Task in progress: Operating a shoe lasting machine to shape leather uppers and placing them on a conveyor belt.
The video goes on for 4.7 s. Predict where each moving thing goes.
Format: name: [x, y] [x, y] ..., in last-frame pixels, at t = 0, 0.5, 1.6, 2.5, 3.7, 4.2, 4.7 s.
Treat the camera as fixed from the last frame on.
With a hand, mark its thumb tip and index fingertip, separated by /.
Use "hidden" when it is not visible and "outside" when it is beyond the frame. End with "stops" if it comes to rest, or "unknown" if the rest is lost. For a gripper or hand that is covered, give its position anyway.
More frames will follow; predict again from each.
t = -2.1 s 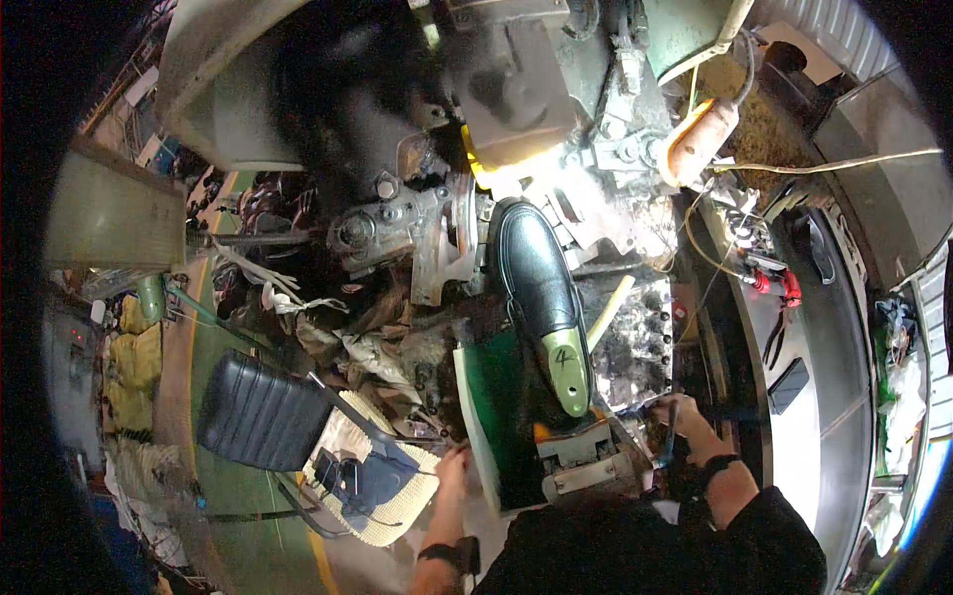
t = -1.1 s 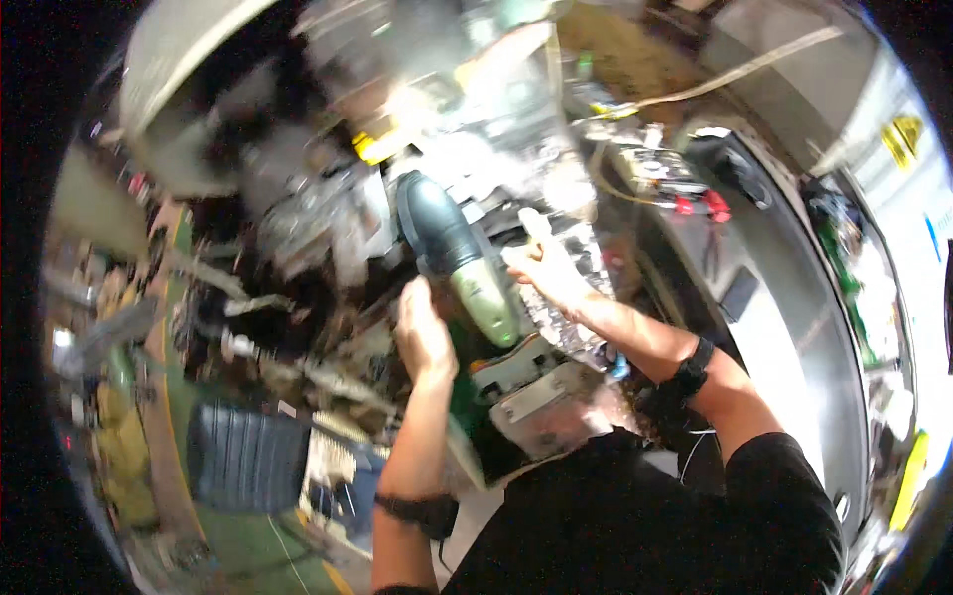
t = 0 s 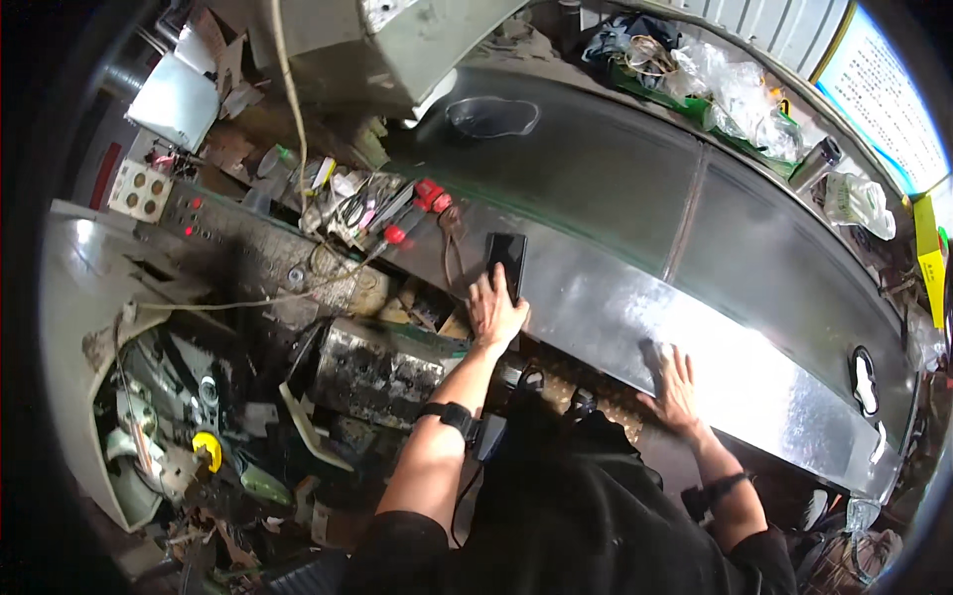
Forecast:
black leather shoe upper: [491, 116] [507, 123] [649, 269] [657, 311] [615, 307] [616, 353] [597, 346]
green shoe last: [432, 97] hidden [494, 134] [633, 270] [630, 358] [629, 405] [622, 415]
left hand: [525, 303]/[498, 263] [483, 169]/[484, 129] [481, 172]/[486, 142] [677, 323]/[681, 327] [616, 240]/[606, 244] [630, 306]/[600, 285] [605, 290]/[594, 286]
right hand: [641, 396]/[661, 355] [674, 323]/[700, 294] [694, 312]/[692, 300] [674, 363]/[730, 320] [605, 382]/[663, 357] [615, 423]/[645, 396] [647, 375]/[675, 345]

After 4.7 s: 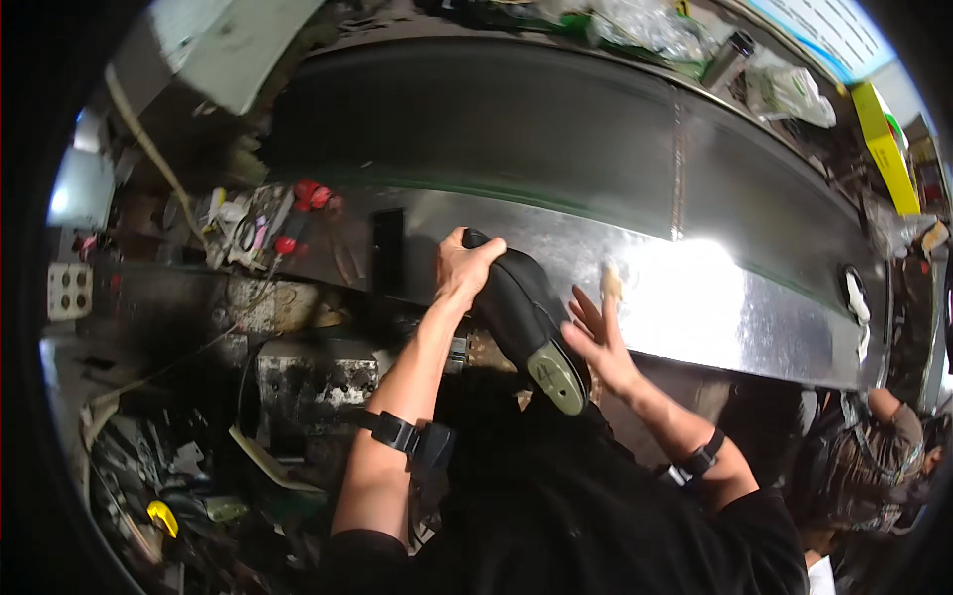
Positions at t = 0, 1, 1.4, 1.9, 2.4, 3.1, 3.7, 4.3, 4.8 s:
black leather shoe upper: [518, 305] [267, 475] [255, 506] [235, 479] [238, 476] [243, 471] stops
green shoe last: [555, 378] [310, 551] [294, 563] [266, 532] [264, 532] [269, 529] [272, 525] [276, 524] [286, 516]
left hand: [501, 245]/[489, 244] [248, 507]/[220, 518] [262, 558]/[257, 542] [240, 529]/[239, 513] [241, 526]/[236, 511] [248, 518]/[243, 500] [249, 514]/[247, 500] [245, 514]/[247, 495] [374, 511]/[352, 496]
right hand: [568, 329]/[598, 284] [256, 497]/[257, 473] [245, 520]/[243, 498] [233, 487]/[232, 468] [233, 480]/[231, 464] [233, 479]/[232, 459] [235, 478]/[234, 452] [234, 470]/[238, 430] [311, 399]/[309, 349]

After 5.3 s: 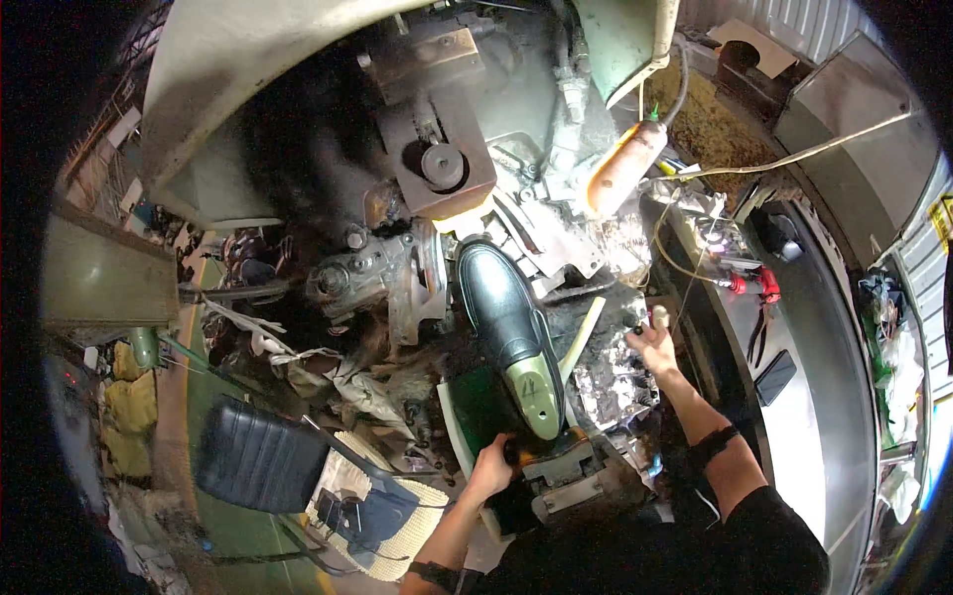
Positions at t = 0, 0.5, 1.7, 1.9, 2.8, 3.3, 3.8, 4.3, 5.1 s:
black leather shoe on green last: hidden hidden hidden hidden hidden hidden [451, 535] [784, 540] hidden
left hand: [515, 459]/[512, 433] [469, 331]/[497, 321] [475, 334]/[500, 328] [473, 333]/[497, 329] [507, 456]/[497, 441] [516, 480]/[514, 457] [317, 444]/[323, 416] [602, 345]/[631, 355] [799, 395]/[801, 403]
right hand: [637, 333]/[662, 311] [563, 306]/[557, 298] [550, 318]/[556, 300] [548, 315]/[557, 299] [632, 336]/[635, 326] [669, 342]/[670, 326] [531, 556]/[525, 485] [687, 554]/[757, 505] [843, 510]/[876, 461]

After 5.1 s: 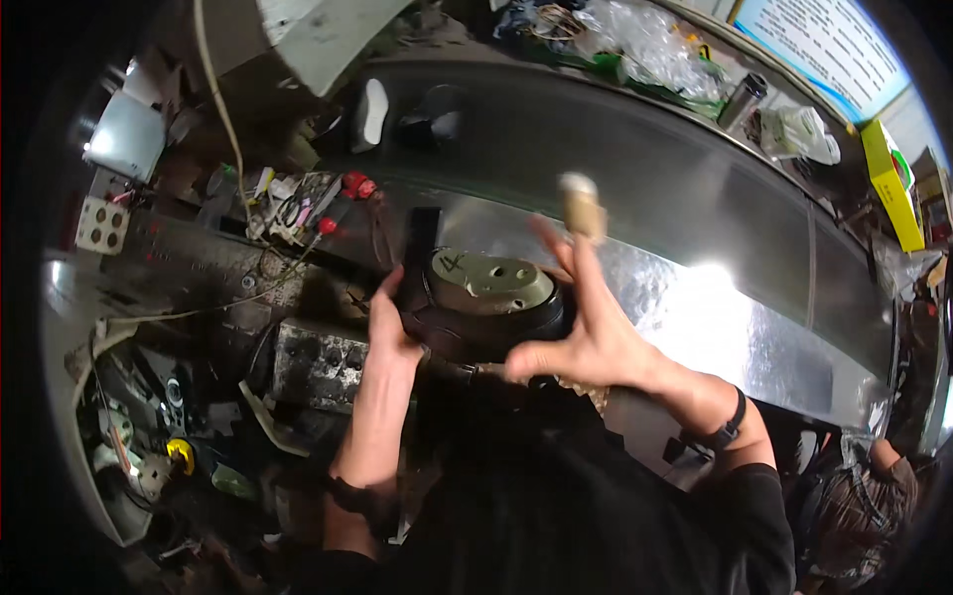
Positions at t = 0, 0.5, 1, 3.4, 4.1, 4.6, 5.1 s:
black leather shoe on green last: [484, 305] [522, 252] [596, 268] [799, 276] stops
black leather shoe upper: [205, 467] hidden hidden [386, 404] [559, 391] [705, 242] [739, 195]
green shoe last: [232, 482] hidden hidden [400, 508] [590, 474] [710, 232] [727, 214]
left hand: [399, 269]/[423, 263] [450, 214]/[471, 219] [524, 231]/[531, 237] [412, 456]/[368, 401] [545, 303]/[542, 294] [535, 277]/[547, 296] [488, 218]/[478, 205]
right hand: [509, 373]/[556, 221] [537, 282]/[569, 209] [636, 275]/[636, 273] [430, 398]/[452, 335] [599, 463]/[614, 368] [694, 246]/[693, 234] [737, 248]/[765, 240]

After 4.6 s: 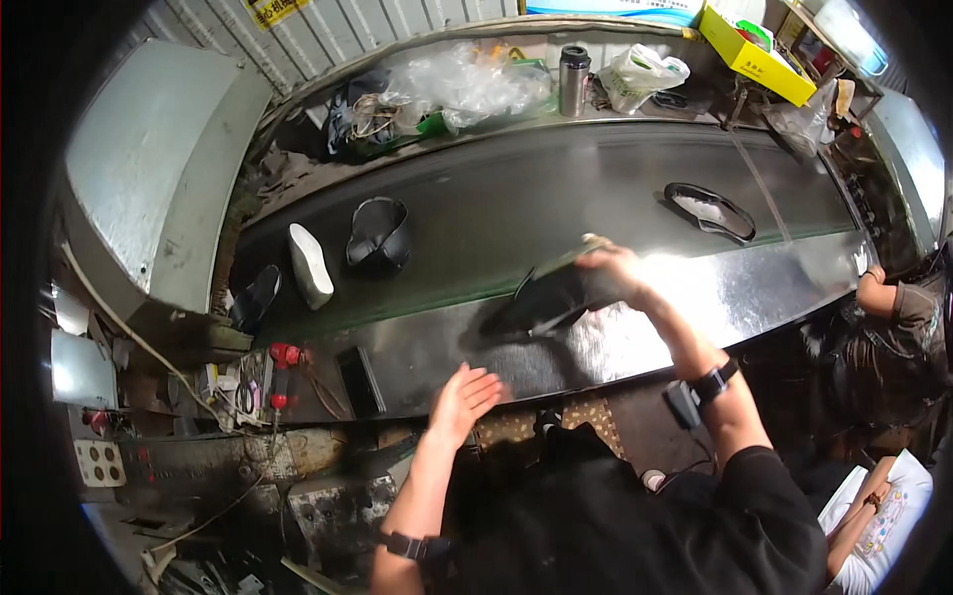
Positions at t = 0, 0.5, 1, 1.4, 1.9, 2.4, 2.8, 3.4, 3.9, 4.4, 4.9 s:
black leather shoe upper: [551, 297] [590, 196] [601, 203] stops
green shoe last: [573, 259] [605, 214] [636, 214] stops
black leather shoe upper: [377, 235] [377, 235] [508, 321] [526, 339] [557, 312] [542, 332] [492, 348] [500, 354] [494, 365] [384, 497] outside
green shoe last: [310, 265] [310, 265] [310, 265] [328, 260] [478, 326] [466, 304] [535, 396] [540, 406] [538, 409] [464, 520] outside
left hand: [460, 367]/[482, 375] [395, 333]/[383, 324] [459, 272]/[457, 268] [356, 287]/[322, 271] [517, 395]/[524, 386] [499, 314]/[510, 312] [471, 294]/[481, 306] [466, 307]/[460, 316] [479, 321]/[464, 327] [341, 436]/[334, 443] outside
right hand: [584, 259]/[582, 243] [635, 224]/[660, 198] [574, 361]/[583, 349] [589, 385]/[589, 368] [637, 353]/[617, 347] [653, 366]/[628, 366] [544, 437]/[543, 424] [537, 430]/[546, 396] [542, 434]/[551, 384] [410, 457]/[410, 432] outside

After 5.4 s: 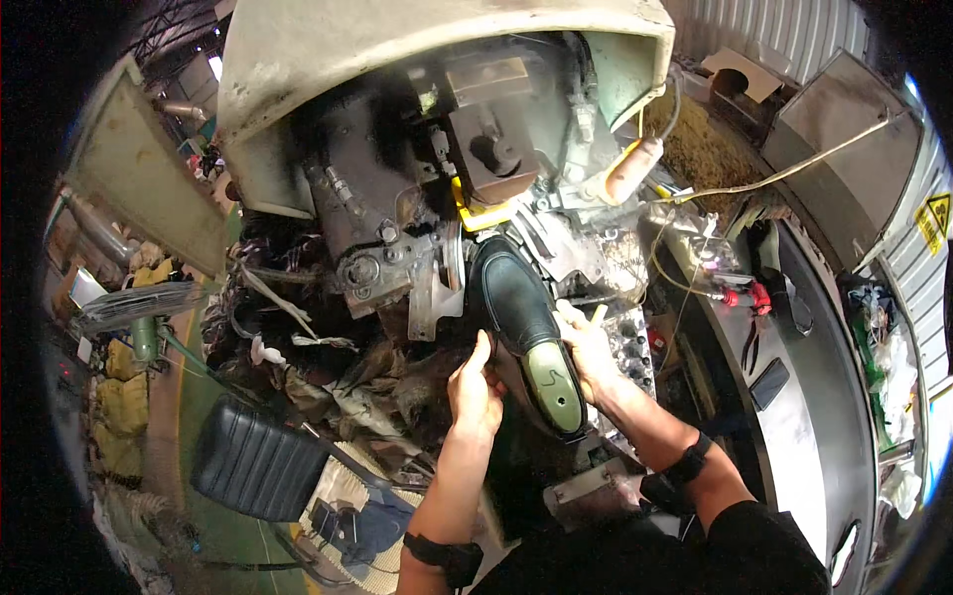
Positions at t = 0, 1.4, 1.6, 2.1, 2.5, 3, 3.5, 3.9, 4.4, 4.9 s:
black leather shoe upper: [794, 305] [794, 305] [794, 305] [794, 305] [794, 305] [803, 343] [815, 482] [793, 502] [814, 500] [809, 459]
green shoe last: [768, 248] [768, 248] [768, 248] [768, 248] [768, 248] [768, 248] [768, 248] [794, 297] [840, 424] [825, 484]
left hand: [480, 334]/[495, 336] [484, 336]/[496, 333] [424, 403]/[425, 398] [437, 468]/[432, 463] [741, 463]/[760, 440] [732, 450]/[730, 437] [785, 341]/[777, 321] [782, 325]/[771, 288] [790, 458]/[800, 463] [821, 427]/[815, 438]
right hand: [557, 313]/[552, 304] [563, 303]/[555, 298] [597, 339]/[597, 319] [718, 391]/[709, 386] [737, 390]/[696, 391] [789, 355]/[809, 342] [794, 539]/[812, 518] [772, 555]/[763, 565] [790, 552]/[788, 538] [767, 524]/[779, 514]

